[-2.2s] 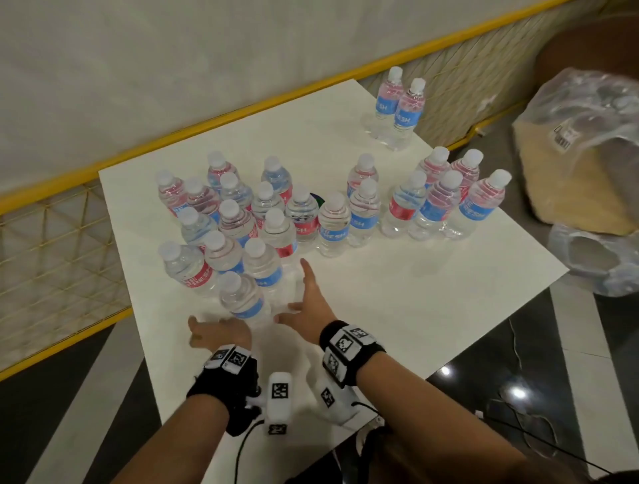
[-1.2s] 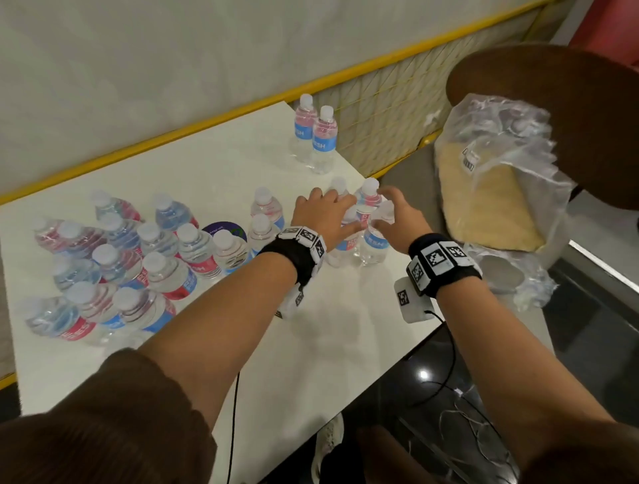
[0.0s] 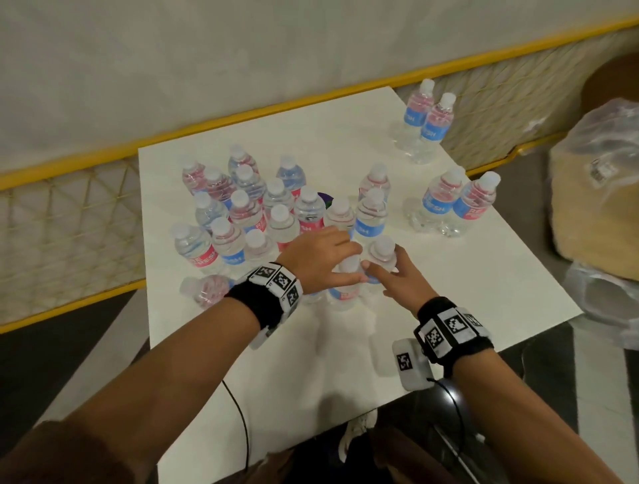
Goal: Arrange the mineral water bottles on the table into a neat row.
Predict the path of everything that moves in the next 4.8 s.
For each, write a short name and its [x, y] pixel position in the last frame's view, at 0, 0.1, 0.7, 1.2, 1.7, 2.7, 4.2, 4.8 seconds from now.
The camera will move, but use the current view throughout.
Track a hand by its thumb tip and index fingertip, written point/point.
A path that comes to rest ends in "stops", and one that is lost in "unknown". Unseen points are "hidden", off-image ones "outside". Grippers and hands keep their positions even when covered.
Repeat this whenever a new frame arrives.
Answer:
small water bottle: [370, 217] [370, 217] [370, 217] [370, 217] [370, 217] [370, 217] [368, 231] [348, 262]
small water bottle: [374, 185] [374, 185] [374, 185] [374, 185] [374, 185] [374, 185] [384, 196] [376, 232]
small water bottle: [312, 291] [308, 290] [284, 282] [284, 282] [284, 282] [241, 253] [240, 247] [240, 247]
small water bottle: [345, 282] [346, 283] [344, 280] [344, 280] [318, 288] [263, 285] hidden [283, 247]
small water bottle: [378, 261] [378, 260] [374, 262] [370, 265] [325, 257] [274, 255] hidden [276, 240]
small water bottle: [439, 197] [439, 197] [439, 197] [439, 197] [439, 197] [439, 197] [438, 200] [424, 220]
small water bottle: [471, 203] [471, 203] [471, 203] [471, 203] [471, 203] [471, 203] [459, 219] [433, 254]
small water bottle: [196, 247] [196, 247] [196, 247] [196, 247] [196, 247] [179, 197] [174, 193] [174, 193]
small water bottle: [229, 244] [229, 244] [229, 244] [229, 244] [229, 244] [204, 214] [192, 212] [192, 212]
small water bottle: [210, 290] [210, 290] [199, 306] [229, 296] [234, 288] [212, 246] stops
left hand: [367, 273]/[356, 254] [372, 268]/[362, 248] [210, 284]/[160, 312] [263, 287]/[222, 276] [271, 304]/[201, 260] [240, 271]/[212, 227] [400, 181]/[385, 169] [387, 226]/[374, 218]
right hand: [364, 262]/[379, 243] [367, 264]/[382, 244] [358, 297]/[384, 259] [346, 303]/[375, 258] [301, 320]/[339, 253] [242, 307]/[306, 257] [450, 181]/[449, 163] [420, 208]/[431, 195]

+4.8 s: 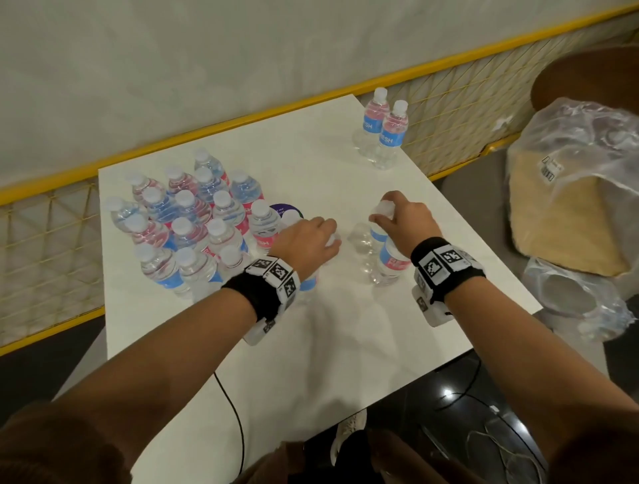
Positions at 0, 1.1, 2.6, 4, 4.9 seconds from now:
small water bottle: [291, 221] [278, 244] [251, 246] stops
small water bottle: [308, 273] hidden [251, 303] [214, 308] hidden
small water bottle: [329, 244] [306, 257] [288, 263] [277, 267] [282, 267]
small water bottle: [235, 264] [235, 264] [205, 297] [174, 292] hidden
small water bottle: [379, 228] [297, 226] stops
small water bottle: [390, 260] [345, 286] [284, 297] [247, 294] [245, 298]
small water bottle: [149, 234] [149, 234] [149, 234] [140, 219] [124, 219]
small water bottle: [162, 267] [162, 267] [157, 256] [153, 236] [153, 236]
left hand: [339, 237]/[328, 229] [294, 253]/[274, 230] [234, 310]/[160, 269] [165, 255]/[115, 218] [268, 220]/[272, 193]
right hand: [372, 216]/[384, 203] [362, 276]/[361, 233] [281, 324]/[297, 248] [198, 325]/[278, 283] [270, 278]/[291, 251]

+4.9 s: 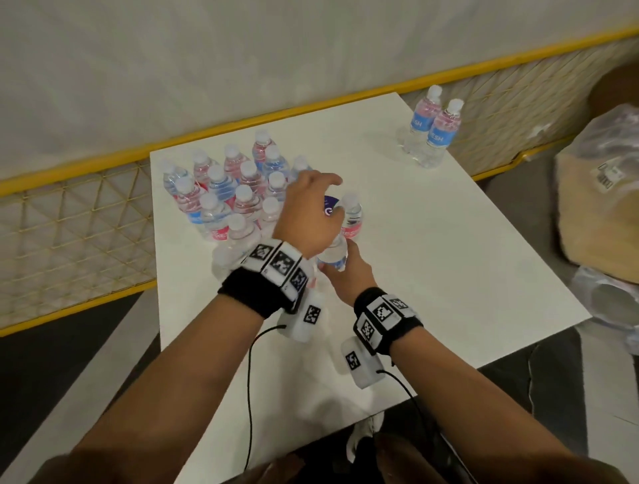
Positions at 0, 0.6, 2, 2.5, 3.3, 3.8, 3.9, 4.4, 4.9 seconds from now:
small water bottle: [334, 254] [330, 264] [489, 217] [495, 186] [486, 176] [479, 174] [479, 172] [475, 171] [474, 169]
small water bottle: [349, 218] [351, 230] [443, 204] [463, 174] [449, 168] [452, 162] [451, 157] stops
left hand: [336, 206]/[341, 180] [359, 210]/[357, 210] [456, 196]/[449, 181] [475, 172]/[473, 153] [451, 184]/[433, 170] [449, 184]/[434, 170] [448, 182]/[436, 169] [448, 181]/[432, 168] [447, 178]/[429, 168]
right hand: [324, 264]/[343, 240] [353, 273]/[383, 242] [480, 223]/[499, 198] [492, 199]/[509, 175] [464, 192]/[491, 182] [461, 194]/[482, 186] [460, 192]/[484, 184] [454, 190]/[473, 184] [453, 189]/[478, 180]

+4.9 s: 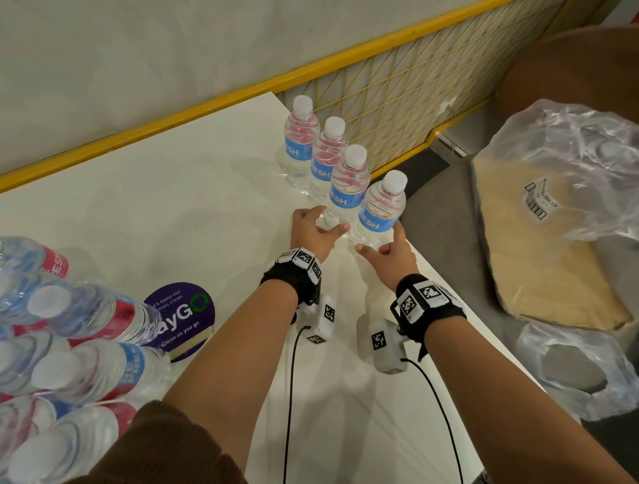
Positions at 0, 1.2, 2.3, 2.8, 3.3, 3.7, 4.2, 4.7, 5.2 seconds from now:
small water bottle: [106, 370] [106, 370] [99, 383] [286, 367] [385, 279] [390, 284] [385, 272] [395, 264] [398, 247]
small water bottle: hidden hidden outside [373, 441] [442, 329] [438, 321] [440, 321] [443, 308] [441, 295]
left hand: [348, 223]/[325, 206] [348, 221]/[322, 205] [76, 376]/[77, 349] [291, 340]/[291, 315] [404, 271]/[389, 226] [378, 279]/[385, 226] [387, 300]/[366, 266] [395, 293]/[374, 260] [393, 283]/[366, 255]
right hand: [359, 240]/[388, 217] [357, 240]/[387, 220] outside [356, 397]/[384, 345] [412, 329]/[445, 278] [408, 336]/[439, 283] [394, 337]/[436, 293] [404, 329]/[429, 297] [406, 316]/[424, 294]

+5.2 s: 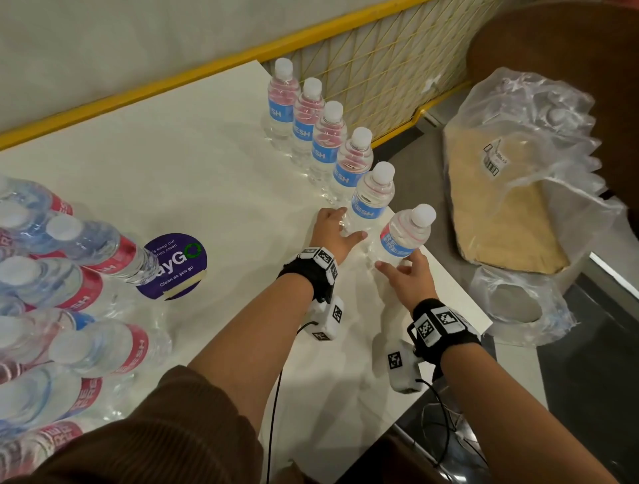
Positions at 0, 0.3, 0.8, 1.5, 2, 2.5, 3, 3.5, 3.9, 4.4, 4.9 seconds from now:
small water bottle: [105, 250] [105, 250] [105, 250] [105, 250] [105, 250] [105, 250] [112, 253] [119, 257] [230, 223] [238, 201] [219, 198]
small water bottle: [108, 348] [108, 348] [108, 348] [108, 348] [108, 348] [108, 348] [108, 348] [160, 334] [301, 251] [288, 204] [252, 147]
small water bottle: [402, 236] [400, 230] [399, 223] stops
left hand: [365, 234]/[344, 210] [365, 229]/[344, 208] [363, 229]/[343, 211] [367, 225]/[347, 207] [367, 223]/[345, 206] [361, 230]/[341, 214] [131, 213]/[123, 202] [93, 227]/[90, 213] [221, 193]/[220, 182] [248, 198]/[232, 180] [233, 197]/[213, 173]
right hand: [376, 261]/[393, 244] [371, 254]/[394, 238] [375, 245]/[401, 234] [377, 248]/[401, 233] [378, 247]/[404, 233] [375, 261]/[401, 250] [156, 361]/[146, 313] [150, 348]/[141, 299] [298, 254]/[300, 218] [285, 179]/[286, 167] [247, 121]/[236, 108]

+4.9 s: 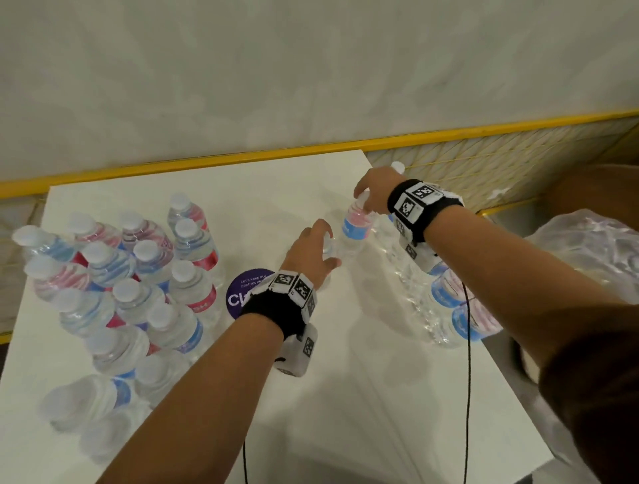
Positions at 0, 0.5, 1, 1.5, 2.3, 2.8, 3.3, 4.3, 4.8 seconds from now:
small water bottle: [197, 247] [197, 247] [197, 247] [197, 247] hidden hidden [303, 268] stops
small water bottle: [326, 255] [326, 252] [327, 251] [326, 251] [317, 265] [378, 233] [377, 221] [381, 218] [385, 214]
small water bottle: [195, 290] [195, 290] [195, 290] [195, 290] [195, 290] [195, 290] [195, 290] [195, 290] [216, 296]
small water bottle: [357, 222] [357, 201] [360, 195] stops
left hand: [338, 258]/[327, 235] [338, 257]/[330, 235] [340, 257]/[329, 235] [340, 257]/[330, 236] [204, 228]/[203, 210] [237, 232]/[235, 222] [314, 247]/[309, 236] [313, 250]/[310, 235] unknown
right hand: [364, 203]/[355, 191] [363, 181]/[357, 172] [363, 174]/[361, 165] [368, 175]/[363, 165] [310, 253]/[310, 233] [386, 218]/[373, 209] [387, 203]/[383, 194] [390, 199]/[383, 183] [294, 246]/[302, 235]

